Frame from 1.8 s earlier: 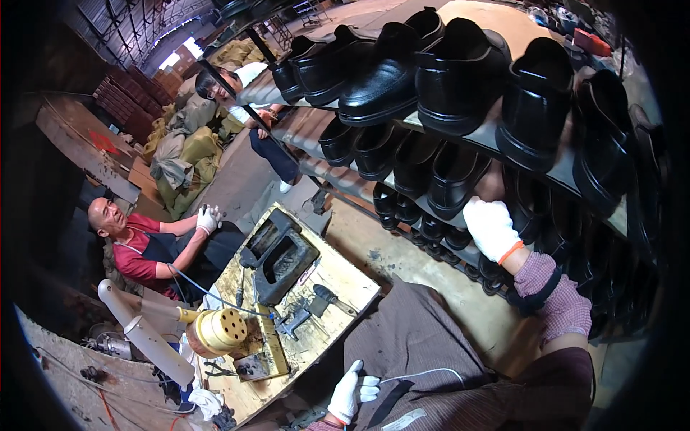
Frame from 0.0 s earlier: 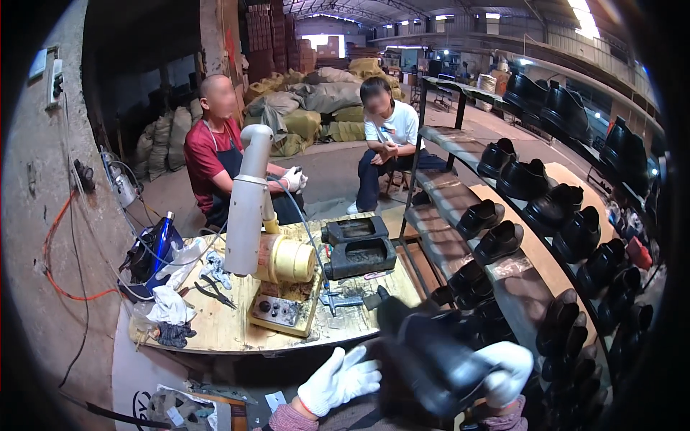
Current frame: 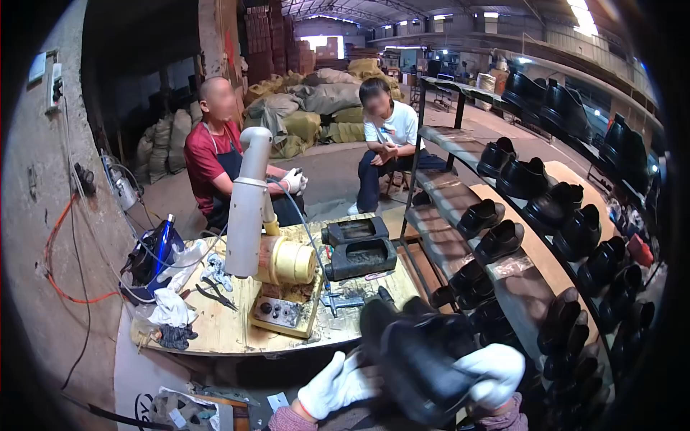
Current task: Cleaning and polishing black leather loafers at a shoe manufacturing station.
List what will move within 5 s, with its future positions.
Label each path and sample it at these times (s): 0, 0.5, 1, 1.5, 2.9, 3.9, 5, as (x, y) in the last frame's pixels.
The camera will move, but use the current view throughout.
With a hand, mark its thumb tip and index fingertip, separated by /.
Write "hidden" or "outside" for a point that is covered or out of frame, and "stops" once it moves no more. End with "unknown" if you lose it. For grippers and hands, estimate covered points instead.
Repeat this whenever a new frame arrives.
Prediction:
black leather loafer: (408, 361) (288, 375) (253, 331) (244, 326) (331, 391) stops
black leather loafer: (444, 336) (379, 372) (384, 377) stops
small wooden-handled polish brush: (386, 295) (386, 295) (386, 295) (386, 295) (361, 363) (359, 364) (367, 340)
left hand: (332, 353)/(367, 354) (240, 370)/(278, 355) (209, 332)/(253, 314) (200, 326)/(251, 303) (291, 371)/(335, 373) (294, 378)/(320, 379) (295, 374)/(324, 375)
right hand: (465, 391)/(462, 370) (389, 422)/(383, 404) (418, 389)/(422, 362) (408, 323)/(412, 294) (382, 364)/(368, 345) (387, 362)/(372, 351) (388, 354)/(375, 344)

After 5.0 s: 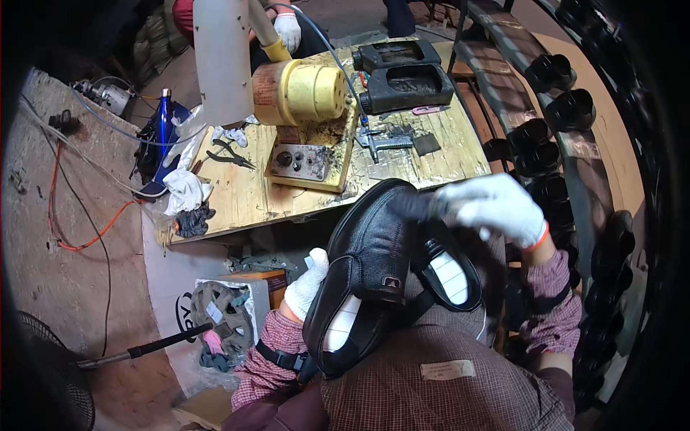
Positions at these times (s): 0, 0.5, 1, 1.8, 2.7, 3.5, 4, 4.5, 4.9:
black leather loafer: (363, 275) (358, 268) (350, 267) (277, 205) (319, 222) (383, 227) stops
black leather loafer: (444, 267) (444, 267) (444, 267) (444, 267) (443, 242) (311, 246) (257, 194) (256, 180) (260, 206)
small wooden-handled polish brush: (423, 206) (452, 145) (388, 237) (444, 147) stops
left hand: (323, 249)/(361, 247) (293, 250)/(355, 245) (296, 253)/(365, 248) (243, 221)/(289, 181) (272, 234)/(323, 209) (286, 254)/(349, 234) (240, 211)/(296, 181) (229, 198)/(282, 170) (228, 227)/(284, 195)
right hand: (450, 231)/(432, 211) (484, 175)/(471, 161) (429, 227)/(413, 203) (467, 194)/(470, 160) (471, 259)/(466, 231) (388, 280)/(377, 233) (464, 252)/(465, 222) (463, 252)/(463, 223) (457, 176)/(468, 143)

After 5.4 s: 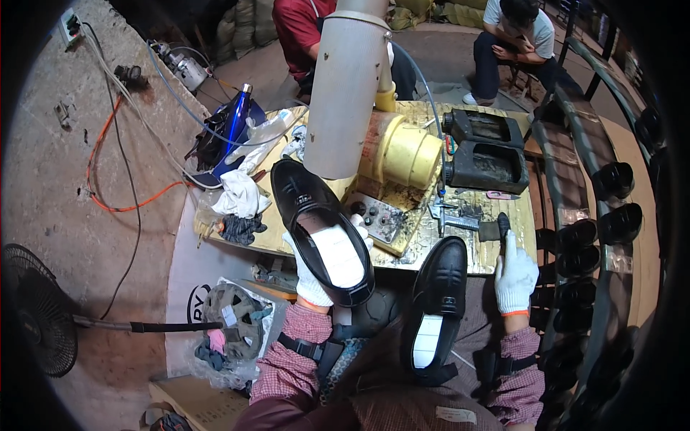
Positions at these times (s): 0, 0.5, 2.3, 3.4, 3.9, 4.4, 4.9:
black leather loafer: (436, 304) (436, 304) (436, 304) (437, 305) (449, 326) (514, 296) (632, 307)
black leather loafer: (321, 231) (297, 214) (341, 306) (312, 247) (330, 269) (447, 309) (625, 272)
left hand: (313, 229)/(348, 216) (263, 209)/(294, 191) (343, 310)/(376, 308) (303, 239)/(331, 219) (295, 276)/(336, 256) (476, 314)/(485, 287) (431, 299)/(443, 292)
right hand: (502, 258)/(514, 229) (502, 252)/(515, 225) (498, 285)/(515, 256) (430, 381)/(430, 348) (453, 406)/(463, 380) (435, 427)/(446, 401) (610, 291)/(615, 296)

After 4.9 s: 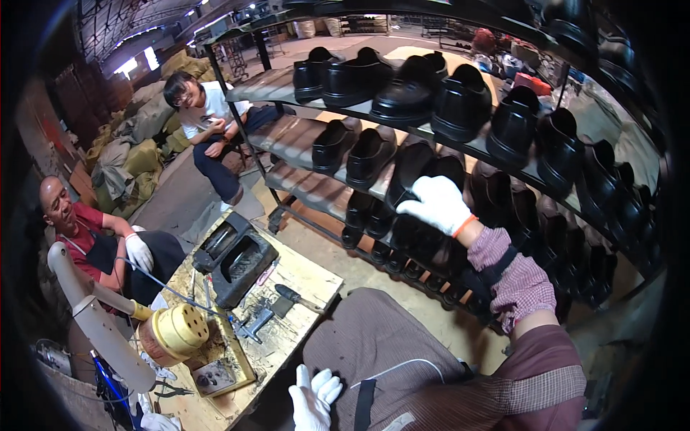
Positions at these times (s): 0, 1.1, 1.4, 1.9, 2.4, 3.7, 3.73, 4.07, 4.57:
black leather loafer: (334, 145) (316, 236) (287, 396) (218, 421) (194, 408) (303, 415) stops
black leather loafer: (370, 156) (336, 220) (308, 362) (310, 407) (281, 393) stops
small wooden-handled polish brush: (298, 298) (298, 298) (298, 298) (298, 298) (298, 298) (304, 396) (310, 393) (312, 401) (310, 400)
left hand: (288, 385)/(302, 367) (305, 390)/(310, 360) (258, 428)/(296, 374) outside/(214, 405) outside/(189, 394) outside/(306, 403) outside/(307, 404) outside/(303, 405) (295, 429)/(311, 397)
right hand: (401, 209)/(415, 199) (339, 257)/(347, 237) (397, 418)/(372, 402) (378, 393)/(360, 365) (386, 348)/(367, 329) (335, 394)/(306, 377) (340, 392)/(311, 377) stops

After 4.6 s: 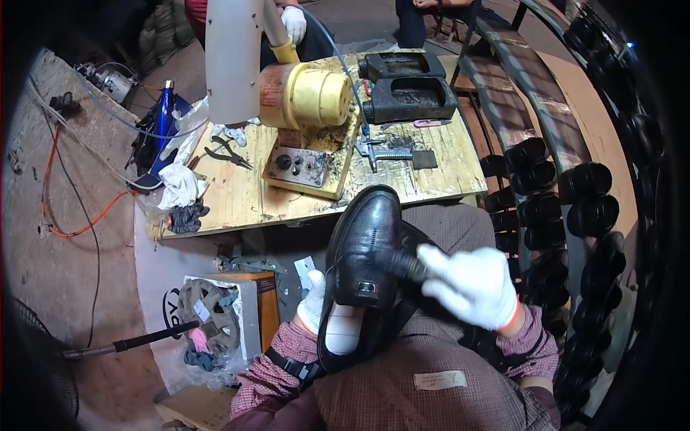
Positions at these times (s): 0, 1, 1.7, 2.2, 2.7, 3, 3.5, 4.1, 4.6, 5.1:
black leather loafer: (361, 275) (354, 271) (277, 196) (346, 273) (364, 286) (365, 285) (364, 282) (350, 259) (427, 240) (393, 238)
black leather loafer: (415, 239) (415, 239) (415, 239) (415, 239) (415, 239) (415, 239) (415, 239) (422, 262) (384, 268) (296, 240)
small wooden-handled polish brush: (403, 265) (393, 250) (436, 155) (433, 147) (406, 213) (400, 249) (378, 279) (445, 161) stops
left hand: (359, 283)/(378, 259) (302, 263)/(367, 264) (227, 203)/(266, 190) (315, 274)/(340, 261) (352, 296)/(369, 261) (354, 296)/(372, 261) (348, 298)/(368, 265) (293, 253)/(347, 247) (334, 240)/(340, 228) (263, 260)/(332, 237)
right hand: (430, 285)/(430, 246) (431, 272)/(420, 237) (450, 264)/(450, 213) (440, 176)/(447, 143) (425, 241)/(419, 207) (423, 268)/(417, 230) (428, 268)/(414, 239) (449, 274)/(450, 232) (462, 276)/(461, 246) (405, 284)/(403, 234)

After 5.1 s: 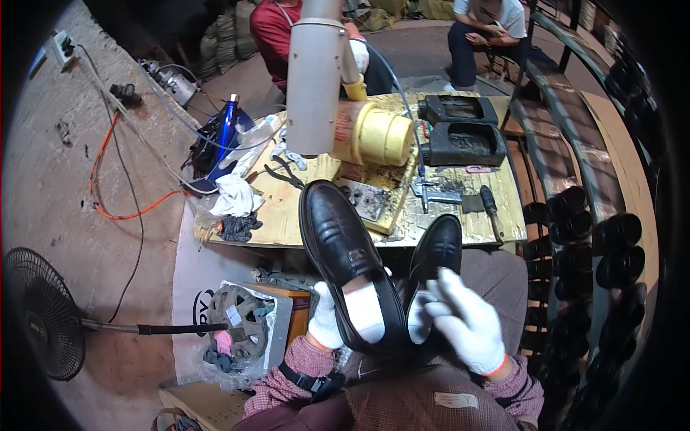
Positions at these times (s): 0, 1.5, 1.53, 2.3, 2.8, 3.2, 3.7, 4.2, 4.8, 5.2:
black leather loafer: (434, 269) (434, 269) (434, 269) (434, 269) (434, 269) (434, 269) (434, 269) (437, 276) (473, 264) (501, 254)
black leather loafer: (350, 267) (337, 263) (343, 276) (367, 303) (341, 286) (315, 241) (298, 209) (293, 222) (437, 272) (446, 264)
small wooden-handled polish brush: (491, 211) (519, 239) (509, 241) (454, 256) (487, 207) (477, 218) stops
left hand: (314, 281)/(380, 270) (298, 265)/(355, 267) (301, 275)/(368, 282) (368, 305)/(382, 328) (342, 279)/(378, 290) (304, 243)/(347, 227) (288, 202)/(320, 190) (260, 226)/(308, 209) (380, 267)/(417, 281) (424, 262)/(444, 273)
right hand: (440, 321)/(446, 275) (519, 262)/(511, 254) (513, 265)/(507, 255) (447, 298)/(462, 282) (487, 224)/(498, 214) (484, 266)/(503, 235) (452, 343)/(460, 306) (428, 354)/(421, 325) (449, 402)/(456, 374) (448, 386)/(457, 356)

